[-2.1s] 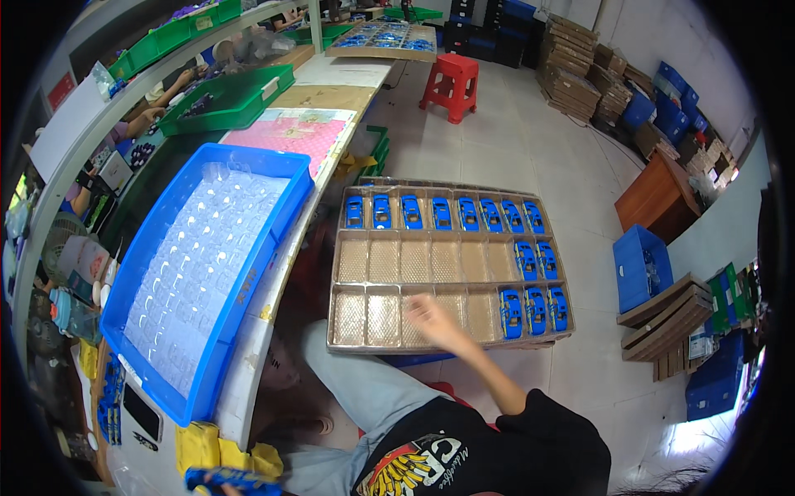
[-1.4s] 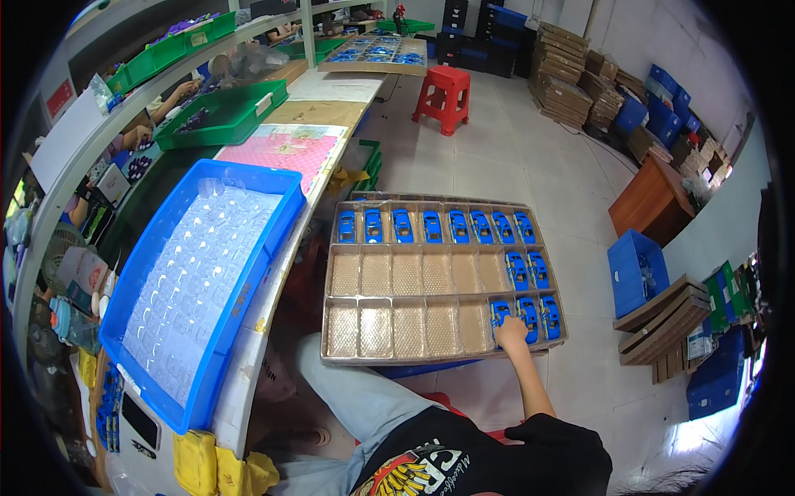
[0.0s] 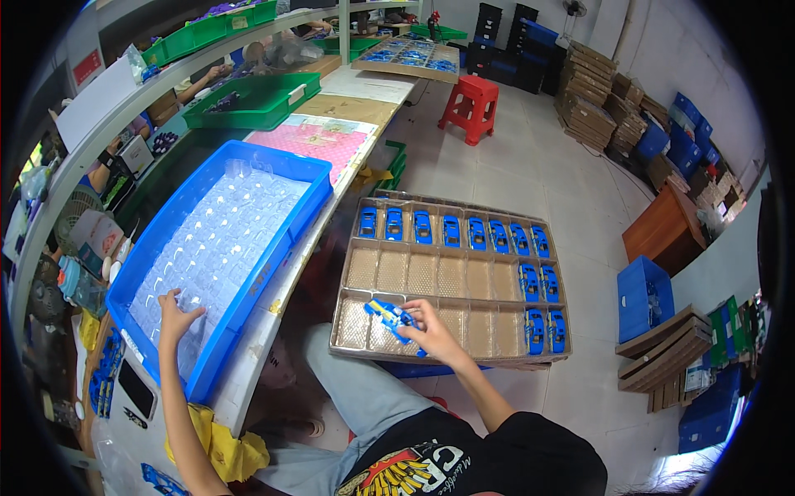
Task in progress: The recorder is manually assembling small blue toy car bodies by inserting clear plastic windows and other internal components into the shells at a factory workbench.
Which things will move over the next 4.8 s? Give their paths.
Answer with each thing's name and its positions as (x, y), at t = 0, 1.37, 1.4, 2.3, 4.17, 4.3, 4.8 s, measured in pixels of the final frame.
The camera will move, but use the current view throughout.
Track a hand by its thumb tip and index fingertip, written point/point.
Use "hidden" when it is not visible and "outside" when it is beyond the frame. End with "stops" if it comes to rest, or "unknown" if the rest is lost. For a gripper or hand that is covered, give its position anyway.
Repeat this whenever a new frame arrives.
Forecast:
blue toy car shell: (395, 322) (302, 377) (304, 375) (293, 389) (266, 393) stops
clear plastic window insert: hidden (288, 375) (288, 375) (262, 371) (316, 397) (316, 398) (308, 393)
left hand: (199, 310)/(176, 289) (270, 386)/(276, 376) (269, 387)/(275, 377) (252, 388)/(254, 380) (330, 433)/(326, 423) (332, 437)/(327, 427) (322, 427)/(315, 415)
right hand: (397, 330)/(403, 307) (377, 372)/(328, 343) (378, 367)/(330, 338) (369, 379)/(310, 369) (311, 397)/(326, 386) (312, 402)/(329, 389) (316, 410)/(329, 395)

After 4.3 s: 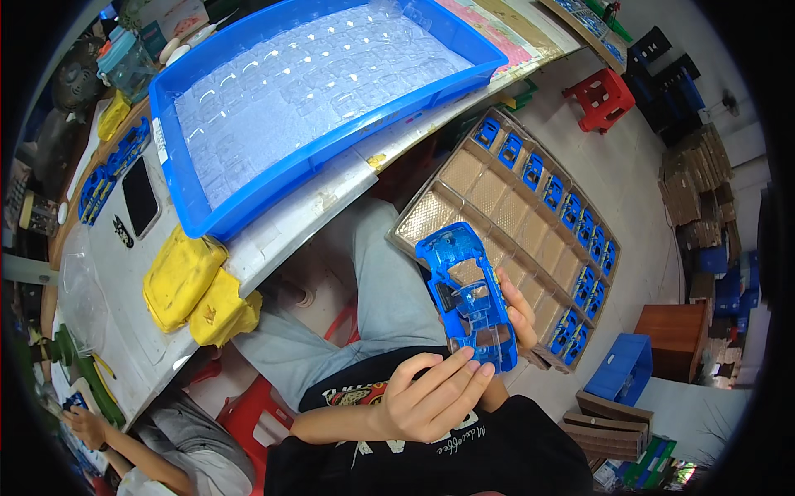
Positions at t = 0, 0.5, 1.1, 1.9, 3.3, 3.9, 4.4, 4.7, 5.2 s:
blue toy car shell: (466, 296) (460, 302) (396, 298) (418, 307) (223, 327) (85, 382) (85, 382) hidden hidden
blue toy car shell: (562, 332) (562, 332) (562, 332) (562, 332) (562, 332) (576, 327) (572, 336) (572, 333) (591, 293)
clear plastic window insert: (478, 316) (472, 306) (405, 296) (418, 299) hidden hidden hidden hidden hidden
clear plastic window insert: hidden hidden hidden hidden hidden hidden hidden (295, 84) (348, 166)
left hand: (470, 381)/(483, 369) (464, 361)/(475, 345) (391, 271)/(387, 261) (412, 292)/(409, 284) (210, 328)/(170, 298) (124, 250)/(99, 235) (302, 79)/(281, 75) (288, 81)/(285, 87) (288, 175)/(306, 164)
right hand: (465, 319)/(507, 313) (464, 332)/(500, 321) (407, 362)/(441, 265) (426, 291)/(428, 285) (482, 265)/(495, 246) (568, 318)/(580, 317) (566, 337)/(582, 341) (566, 333)/(581, 340) (592, 308)/(596, 302)

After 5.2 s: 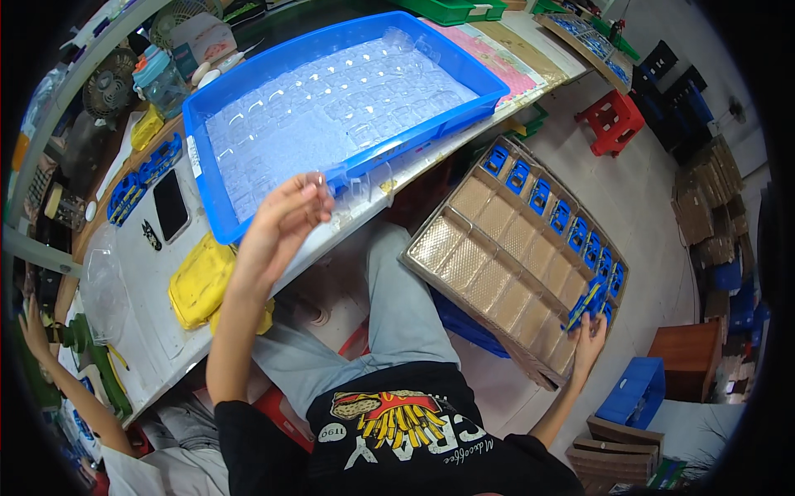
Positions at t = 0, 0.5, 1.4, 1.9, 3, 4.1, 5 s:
blue toy car shell: (586, 304) (499, 294) (426, 300) (436, 300) (421, 299) (382, 292) (151, 314)
clear plastic window insert: (354, 184) (434, 314) (437, 311) (442, 310) (421, 296) hidden hidden
left hand: (311, 188)/(324, 182) (413, 339)/(419, 334) (435, 347)/(445, 331) (427, 349)/(440, 337) (413, 289)/(402, 288) (408, 295)/(379, 263) (182, 227)/(176, 211)
right hand: (585, 316)/(591, 312) (571, 339)/(502, 276) (466, 338)/(454, 284) (474, 315)/(450, 274) (425, 291)/(424, 278) (453, 323)/(451, 287) (608, 313)/(593, 313)

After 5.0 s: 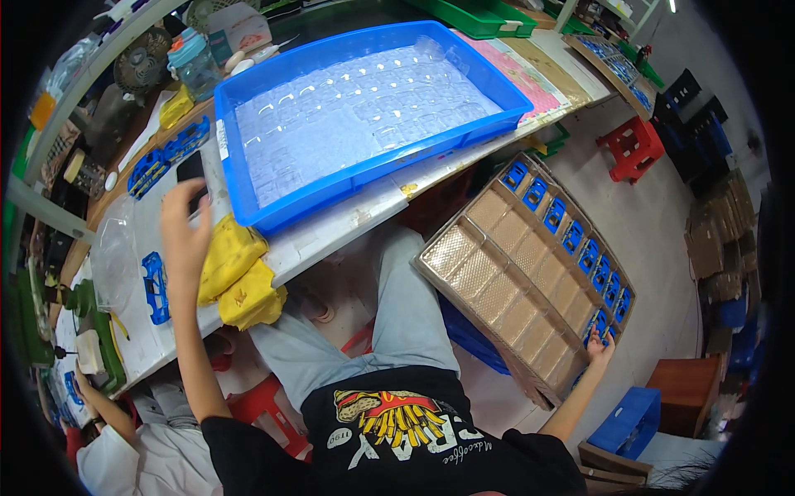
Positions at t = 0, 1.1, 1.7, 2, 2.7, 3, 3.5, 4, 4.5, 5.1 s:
blue toy car shell: (596, 327) (491, 297) (468, 291) (461, 295) (446, 294) (445, 296) (433, 302) (422, 299) (414, 290) (427, 290)
clear plastic window insert: hidden (431, 304) (459, 327) (454, 317) (448, 307) (448, 304) (435, 313) (425, 303) (417, 288) (425, 289)
left hand: (207, 198)/(203, 182) (413, 325)/(424, 321) (439, 363)/(448, 355) (437, 361)/(446, 349) (443, 338)/(449, 329) (434, 324)/(427, 293) (433, 292)/(429, 274) (424, 281)/(424, 273) (408, 269)/(403, 262) (418, 274)/(415, 266)
right hand: (610, 330)/(596, 329) (526, 299)/(481, 272) (500, 291)/(463, 261) (490, 295)/(460, 265) (472, 297)/(455, 265) (472, 297)/(454, 263) (459, 300)/(443, 261) (448, 298)/(435, 269) (420, 297)/(423, 272) (428, 278)/(427, 272)

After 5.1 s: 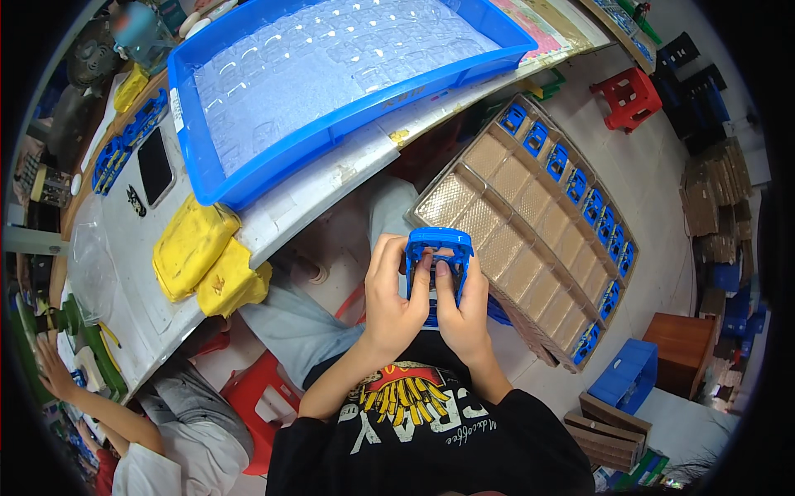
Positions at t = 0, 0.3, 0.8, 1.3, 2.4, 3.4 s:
blue toy car shell: (439, 275) (435, 273) (434, 281) (429, 276) (431, 269) (420, 271)
clear plastic window insert: (437, 278) (437, 277) (437, 285) (430, 279) (429, 270) (423, 270)
right hand: (441, 263)/(439, 255) (442, 269)/(441, 243) (446, 275)/(445, 260) (439, 268)/(436, 255) (437, 255)/(437, 250) (431, 275)/(428, 251)

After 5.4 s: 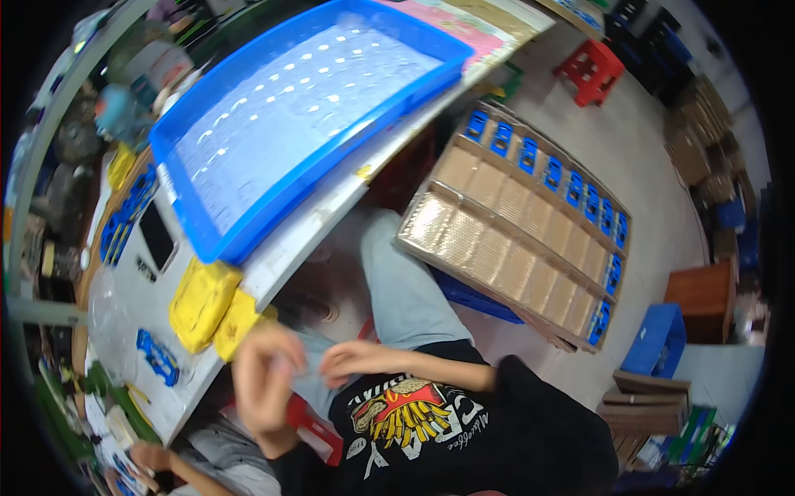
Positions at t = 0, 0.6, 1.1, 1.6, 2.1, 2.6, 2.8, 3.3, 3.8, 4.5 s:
blue toy car shell: (599, 322) (603, 300) (617, 287) (434, 286) (408, 294) (402, 301) (393, 318) (384, 316) (348, 318) (320, 317)
clear plastic window insert: hidden hidden (309, 222) (404, 304) (406, 307) (410, 308) (401, 320) (387, 316) (351, 315) (328, 315)
left hand: (280, 364)/(287, 363) (254, 166)/(241, 171) (291, 249)/(279, 242) (392, 346)/(400, 340) (395, 351)/(406, 341) (419, 341)/(407, 308) (378, 309)/(348, 284) (374, 307)/(368, 299) (343, 308)/(333, 305) (322, 303)/(310, 292)
right hand: (320, 372)/(309, 370) (601, 306)/(596, 311) (628, 306)/(617, 286) (467, 271)/(425, 261) (442, 283)/(407, 266) (434, 296)/(404, 275) (427, 315)/(398, 285) (390, 307)/(387, 301) (354, 305)/(353, 304) (336, 318)/(328, 304)

